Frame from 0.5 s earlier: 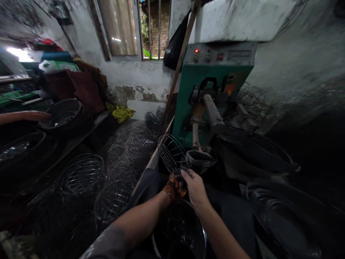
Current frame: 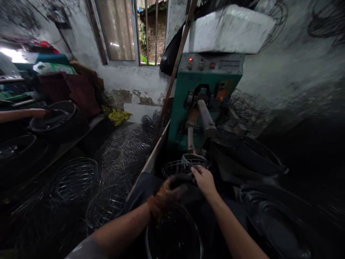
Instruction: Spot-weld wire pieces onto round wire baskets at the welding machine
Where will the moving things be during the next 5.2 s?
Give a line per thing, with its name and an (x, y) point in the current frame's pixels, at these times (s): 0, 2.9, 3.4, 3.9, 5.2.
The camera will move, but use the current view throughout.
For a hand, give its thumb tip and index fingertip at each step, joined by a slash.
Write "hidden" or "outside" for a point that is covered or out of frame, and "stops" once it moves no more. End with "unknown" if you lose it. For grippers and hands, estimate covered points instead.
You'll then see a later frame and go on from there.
round wire basket: (182, 169) (194, 161) (196, 163) (196, 165) (195, 160)
left hand: (184, 181)/(184, 174) (183, 164)/(178, 148) (186, 165)/(183, 149) (182, 167)/(174, 147) (188, 165)/(185, 148)
right hand: (190, 166)/(191, 170) (209, 159)/(212, 166) (210, 164)/(213, 169) (215, 165)/(214, 170) (207, 164)/(206, 166)

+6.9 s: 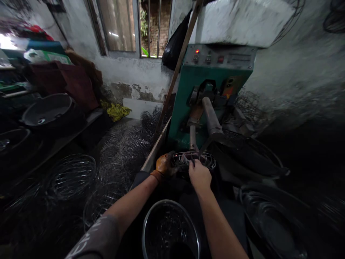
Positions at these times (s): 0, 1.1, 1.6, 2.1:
left hand: (178, 168)/(173, 153) (187, 168)/(179, 146) (192, 166)/(187, 148) unknown
right hand: (194, 163)/(195, 163) (208, 163)/(209, 167) (202, 161)/(203, 163) (204, 162)/(204, 164)

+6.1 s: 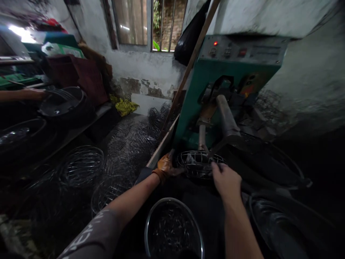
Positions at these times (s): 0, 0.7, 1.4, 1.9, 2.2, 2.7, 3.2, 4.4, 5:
left hand: (182, 170)/(174, 151) (187, 167)/(185, 153) (189, 168)/(186, 151) (191, 169)/(190, 150) (193, 169)/(191, 150) (195, 170)/(192, 150) (167, 165)/(166, 164) unknown
right hand: (213, 165)/(213, 168) (213, 163)/(214, 166) (216, 164)/(215, 166) (219, 165)/(219, 168) (219, 164)/(219, 167) (221, 165)/(221, 168) (222, 165)/(227, 168) (200, 161)/(202, 162) (216, 164)/(216, 167)

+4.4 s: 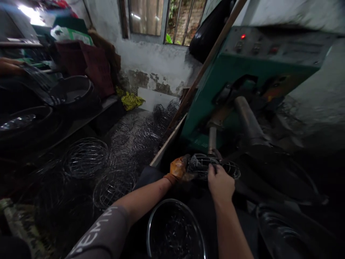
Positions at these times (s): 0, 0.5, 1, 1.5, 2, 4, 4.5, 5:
right hand: (211, 167)/(213, 168) (229, 172)/(228, 174) (230, 172)/(229, 173) (232, 172)/(233, 174) (235, 173)/(233, 174) unknown

